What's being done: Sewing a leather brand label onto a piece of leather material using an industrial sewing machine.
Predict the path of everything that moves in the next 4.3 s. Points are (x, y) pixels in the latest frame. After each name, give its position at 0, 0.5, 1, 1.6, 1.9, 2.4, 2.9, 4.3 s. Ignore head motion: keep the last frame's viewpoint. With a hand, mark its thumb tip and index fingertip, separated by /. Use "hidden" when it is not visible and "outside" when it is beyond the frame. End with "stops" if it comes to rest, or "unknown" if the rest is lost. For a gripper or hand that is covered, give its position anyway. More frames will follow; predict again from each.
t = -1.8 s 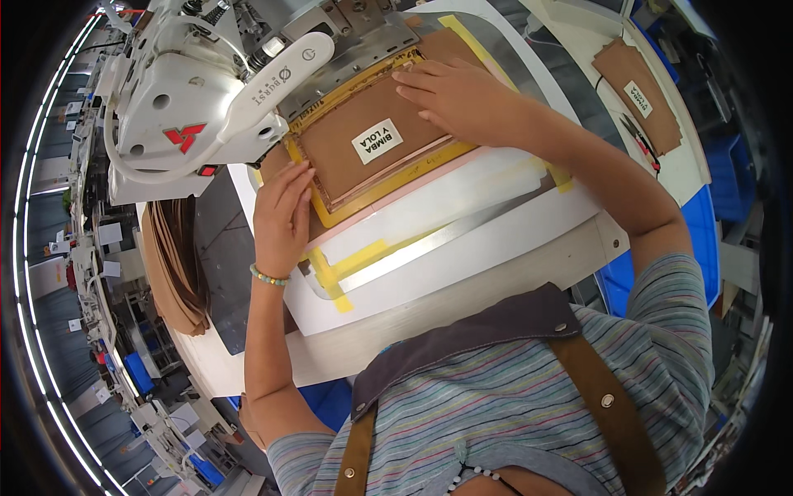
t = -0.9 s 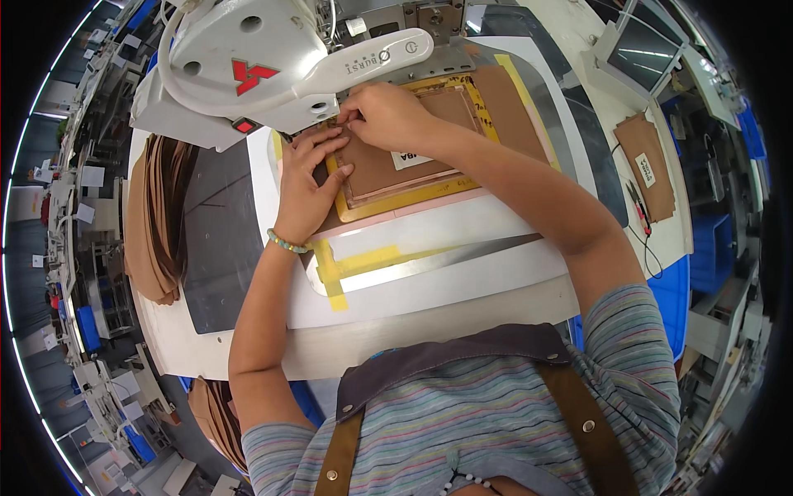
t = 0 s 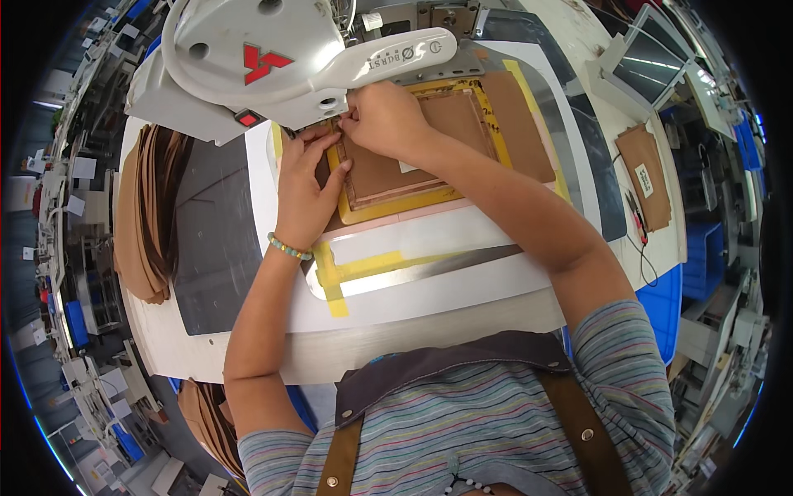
left hand: (344, 164)/(339, 137) (347, 165)/(347, 136) (353, 168)/(352, 138) (321, 173)/(312, 145) (354, 189)/(353, 160) (357, 189)/(353, 159) (357, 191)/(352, 160) (364, 197)/(360, 161)
right hand: (351, 127)/(353, 123) (372, 136)/(353, 126) (369, 136)/(346, 128) (499, 110)/(483, 96) outside outside outside outside

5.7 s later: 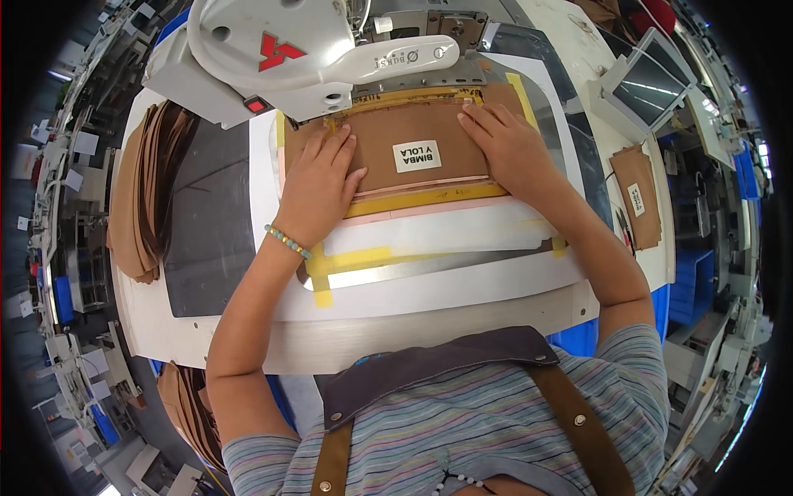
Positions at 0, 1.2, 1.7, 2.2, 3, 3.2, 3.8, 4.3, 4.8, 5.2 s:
brown leather panel with labelled patch: (411, 146) (361, 151) (321, 159) (298, 165) (298, 163) (298, 162) (296, 146) (295, 129) (298, 121) (305, 116)
left hand: (356, 169)/(350, 137) (384, 171)/(387, 140) (370, 169)/(370, 138) (349, 162)/(347, 134) (333, 216)/(345, 182) (333, 217)/(344, 181) (337, 198)/(348, 163) (339, 162)/(346, 131) (306, 140)/(305, 120) (222, 149)/(212, 132)
right hand: (485, 143)/(464, 116) (430, 147)/(417, 127) (397, 152)/(383, 132) (419, 163)/(402, 141) (384, 220)/(355, 199) (386, 221)/(358, 198) (381, 212)/(360, 180) (372, 187)/(354, 152) (407, 139)/(395, 112) (447, 187)/(420, 171)

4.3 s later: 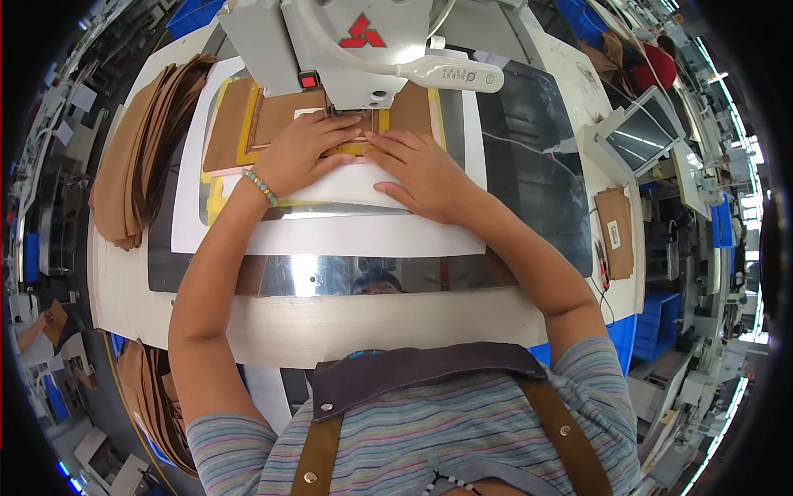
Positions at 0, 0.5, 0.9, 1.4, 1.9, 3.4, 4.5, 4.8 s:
brown leather panel with labelled patch: (315, 119) (316, 113) (316, 112) (325, 107) (417, 102) hidden hidden hidden
left hand: (348, 161)/(360, 132) (320, 134)/(321, 114) (229, 127)/(223, 107) (245, 120)/(234, 120) (340, 113)/(327, 121) (196, 244)/(188, 218) (364, 177)/(347, 138) (364, 174)/(348, 134)
right hand: (378, 189)/(367, 154) (421, 150)/(414, 123) (448, 201)/(425, 182) (454, 172)/(445, 154) (451, 177)/(452, 160) (454, 171)/(458, 169) (387, 124)/(382, 121) (445, 94)/(441, 92)

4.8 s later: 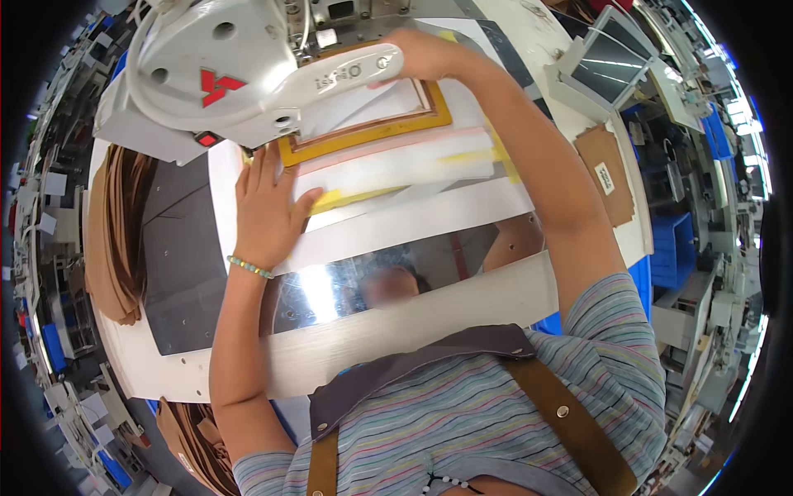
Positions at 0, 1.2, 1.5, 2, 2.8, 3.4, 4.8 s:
plain brown leather panel: hidden hidden hidden (106, 234) (172, 222) (206, 219) (295, 144)
left hand: (316, 189)/(290, 154) (317, 188)/(290, 155) (325, 187)/(294, 153) (117, 199)/(112, 200) (190, 263)/(189, 244) (163, 310)/(159, 295) (201, 237)/(207, 210)
right hand: (375, 80)/(371, 79) (367, 62)/(363, 67) (315, 129)/(318, 127) (414, 100)/(397, 96) (382, 139)/(367, 131) (301, 247)/(293, 242) (422, 147)/(411, 140)

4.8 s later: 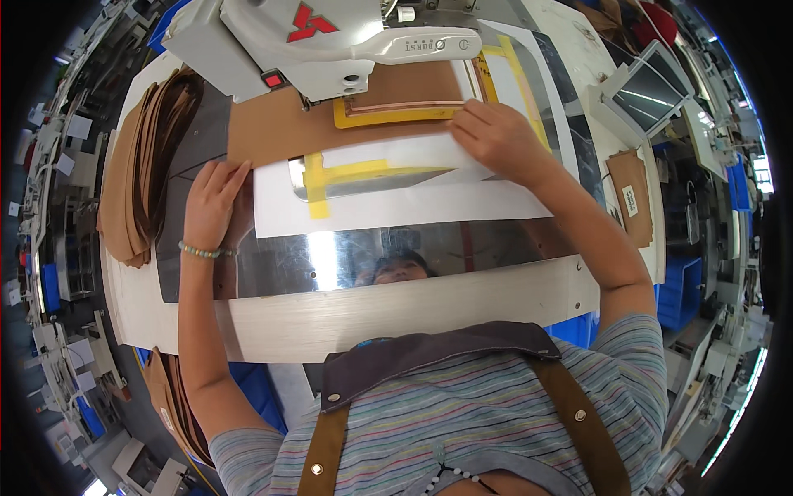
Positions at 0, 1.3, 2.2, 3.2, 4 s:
plain brown leather panel: (347, 112) (407, 91) (425, 94) (410, 95) (418, 96)
brown leather patch with white brand label: hidden (630, 195) (630, 195) (552, 78) (408, 86)
left hand: (231, 188)/(243, 162) (298, 166)/(300, 132) (295, 170)/(297, 137) (290, 140)/(295, 110) (318, 109)/(333, 93)
right hand: (468, 138)/(459, 129) (527, 149)/(523, 126) (520, 150)/(519, 128) (556, 85)/(552, 79) (378, 107)/(365, 101)

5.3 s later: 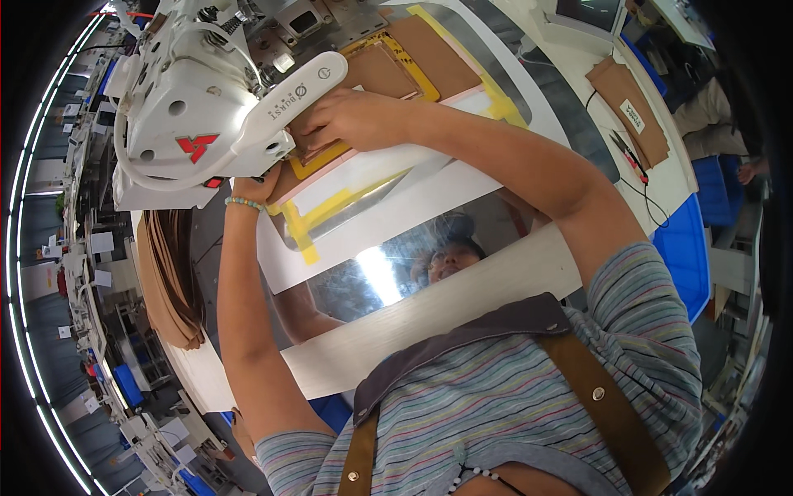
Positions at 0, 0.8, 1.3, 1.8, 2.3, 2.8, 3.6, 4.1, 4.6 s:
plain brown leather panel: (365, 105) (364, 100) (372, 131) (376, 149) (374, 154) (375, 156) (339, 171) (317, 188) (293, 204)
brown leather patch with white brand label: (349, 105) (348, 102) (362, 129) (371, 147) (375, 153) (374, 154) (341, 169) (316, 185) (291, 203)
left hand: (281, 156)/(280, 134) (279, 154)/(280, 136) (275, 196)/(275, 182) (300, 217)/(303, 197) (325, 199)/(330, 166) (334, 198)/(332, 162) (348, 191)/(349, 161) (349, 190)/(349, 159) (331, 188)/(327, 163)
right hand: (334, 141)/(309, 152) (325, 131)/(303, 142) (334, 138)/(313, 147) (353, 160)/(331, 162) (439, 124)/(414, 105) (439, 125)/(415, 106) (409, 137)/(384, 121) (380, 151)/(356, 139) (363, 170)/(343, 158)

